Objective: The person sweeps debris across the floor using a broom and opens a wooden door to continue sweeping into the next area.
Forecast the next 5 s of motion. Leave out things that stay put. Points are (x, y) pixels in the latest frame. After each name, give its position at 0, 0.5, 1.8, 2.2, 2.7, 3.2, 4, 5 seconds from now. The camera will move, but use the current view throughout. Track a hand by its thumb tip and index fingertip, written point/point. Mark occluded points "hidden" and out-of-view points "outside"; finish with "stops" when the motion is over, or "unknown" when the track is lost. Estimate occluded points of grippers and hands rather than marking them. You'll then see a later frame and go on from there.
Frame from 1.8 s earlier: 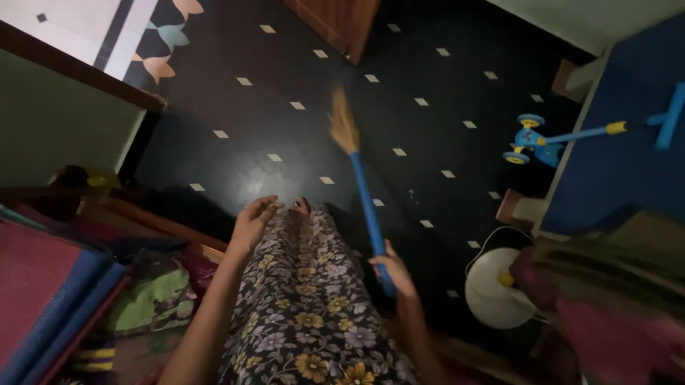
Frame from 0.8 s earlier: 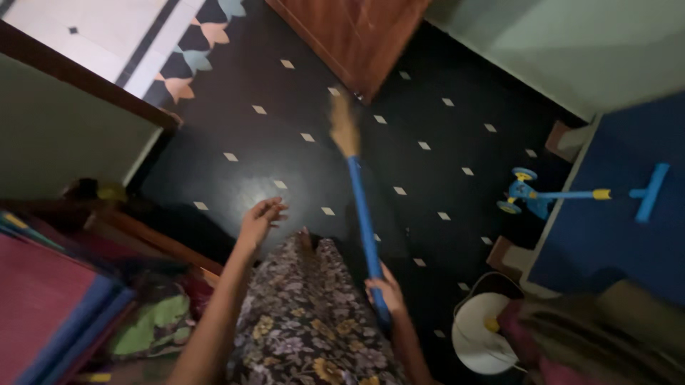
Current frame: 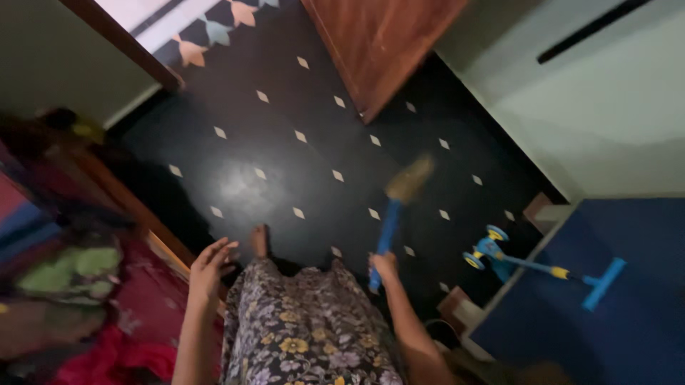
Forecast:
blue-handled grass broom: (390, 222) (414, 282) (278, 253) (299, 190) (410, 293) (361, 193) (327, 245) (253, 206)
left hand: (221, 248)/(225, 239) (251, 282)/(254, 271) (191, 311)/(194, 296) (214, 329)/(217, 315) (294, 350)/(291, 336) (316, 372)/(311, 358) (281, 358)/(278, 344) (236, 249)/(234, 244)
right hand: (371, 254)/(373, 254) (405, 317)/(405, 322) (260, 278)/(261, 283) (331, 264)/(333, 258) (465, 290)/(453, 279) (412, 216)/(407, 199) (375, 233)/(372, 227) (302, 192)/(302, 184)

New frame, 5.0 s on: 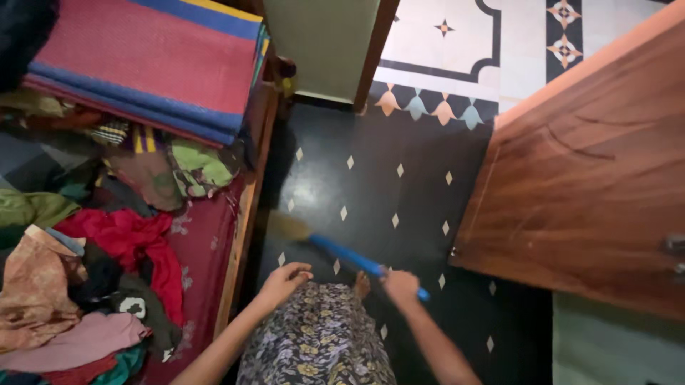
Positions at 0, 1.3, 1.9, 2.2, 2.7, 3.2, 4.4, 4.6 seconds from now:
blue-handled grass broom: (338, 250) (422, 201) (367, 314) (425, 264) (378, 301) (434, 307) outside outside
left hand: (307, 275)/(307, 268) (320, 249)/(321, 241) (314, 256)/(318, 245) (285, 273)/(290, 261) (290, 280)/(295, 269) (285, 288)/(289, 278) (445, 373)/(447, 363) (439, 381)/(441, 369)
right hand: (380, 280)/(385, 274) (432, 243)/(433, 251) (410, 340)/(417, 349) (455, 308)/(461, 310) (414, 367)/(419, 353) (469, 349)/(471, 359) outside outside

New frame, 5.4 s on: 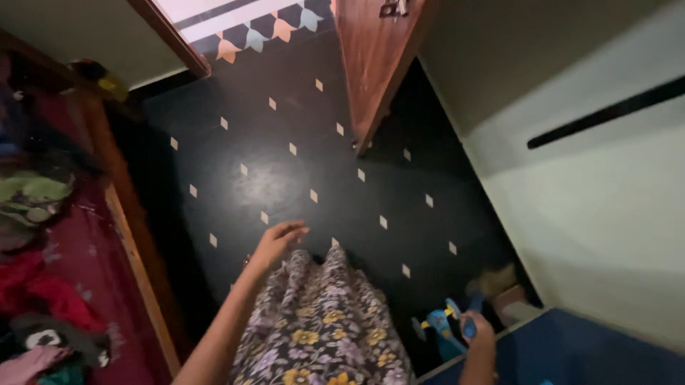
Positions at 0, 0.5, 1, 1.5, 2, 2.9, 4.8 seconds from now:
blue-handled grass broom: (474, 305) (411, 191) (445, 276) (365, 210) (464, 276) (485, 184) (387, 71)
brown wooden door: (380, 59) (380, 59) (380, 59) (380, 59) (395, 21) outside hidden
left hand: (297, 231)/(302, 223) (302, 223)/(307, 218) (320, 175)/(319, 166) (383, 96)/(357, 52) (445, 39)/outside outside unknown
right hand: (456, 305)/(460, 304) (403, 231)/(405, 231) (424, 295)/(423, 296) (377, 263)/(380, 255) (467, 316)/(464, 316) (488, 230)/(485, 219) (414, 99)/(409, 97)

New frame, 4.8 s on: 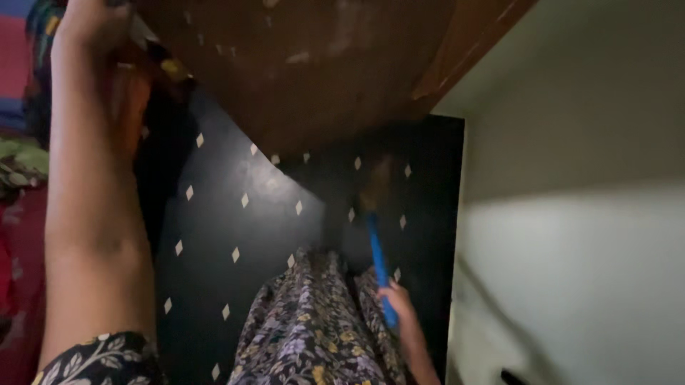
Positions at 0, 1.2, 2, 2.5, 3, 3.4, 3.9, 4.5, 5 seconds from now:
blue-handled grass broom: (376, 244) (464, 188) (473, 184) (378, 206) (429, 241) (365, 235) (416, 298) (400, 321) outside
brown wooden door: hidden (328, 36) (346, 41) (339, 43) (343, 57) (330, 68) (324, 100) (362, 165) (481, 218)
right hand: (378, 292)/(379, 281) (455, 229)/(459, 220) (468, 223)/(468, 217) (406, 255)/(403, 232) (423, 278)/(428, 278) (369, 281)/(372, 277) (404, 340)/(410, 328) (407, 372)/(408, 346) outside

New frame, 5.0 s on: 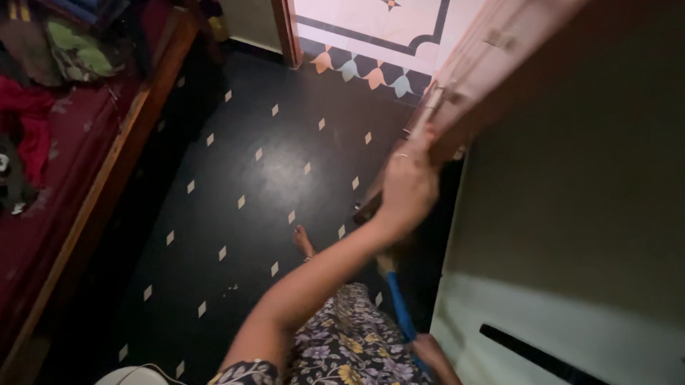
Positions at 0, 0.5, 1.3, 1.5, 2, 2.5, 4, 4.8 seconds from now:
blue-handled grass broom: (398, 299) (398, 318) (368, 166) (393, 191) (359, 133) (369, 130) (394, 137) (352, 170)
brown wooden door: (482, 91) (566, 112) (518, 145) stops
left hand: (432, 162)/(427, 129) (553, 235)/(567, 179) (321, 156)/(310, 137) (298, 151)/(290, 135) (310, 150)/(298, 134) (310, 141)/(295, 129) (279, 176)/(264, 169) (291, 156)/(280, 148)
right hand: (406, 343)/(402, 338) (404, 343)/(398, 332) (364, 228)/(379, 212) (373, 241)/(392, 227) (348, 166)/(347, 164) (410, 194)/(413, 177) (436, 138)/(447, 146) (400, 166)/(400, 165)

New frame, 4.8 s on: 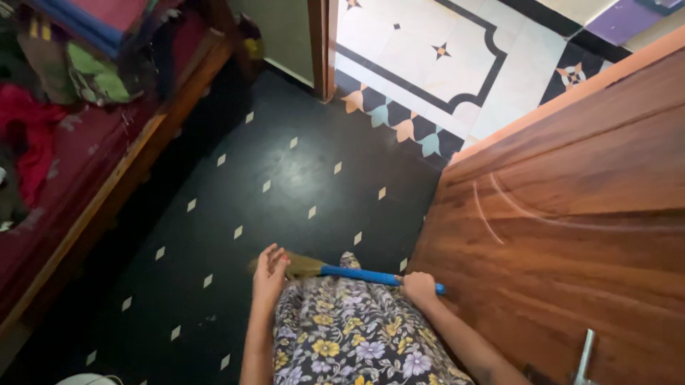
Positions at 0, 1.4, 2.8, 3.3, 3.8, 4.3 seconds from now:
blue-handled grass broom: (349, 273) (273, 109) (307, 122) (311, 110) (295, 108) (287, 90)
left hand: (284, 260)/(276, 245) (219, 161)/(218, 155) (256, 137)/(257, 130) (246, 143)/(247, 138) (235, 134)/(236, 130) (228, 135)/(231, 131)
right hand: (400, 285)/(400, 280) (301, 145)/(307, 144) (330, 177)/(334, 174) (316, 152)/(319, 150) (296, 148)/(301, 148) (290, 131)/(292, 131)

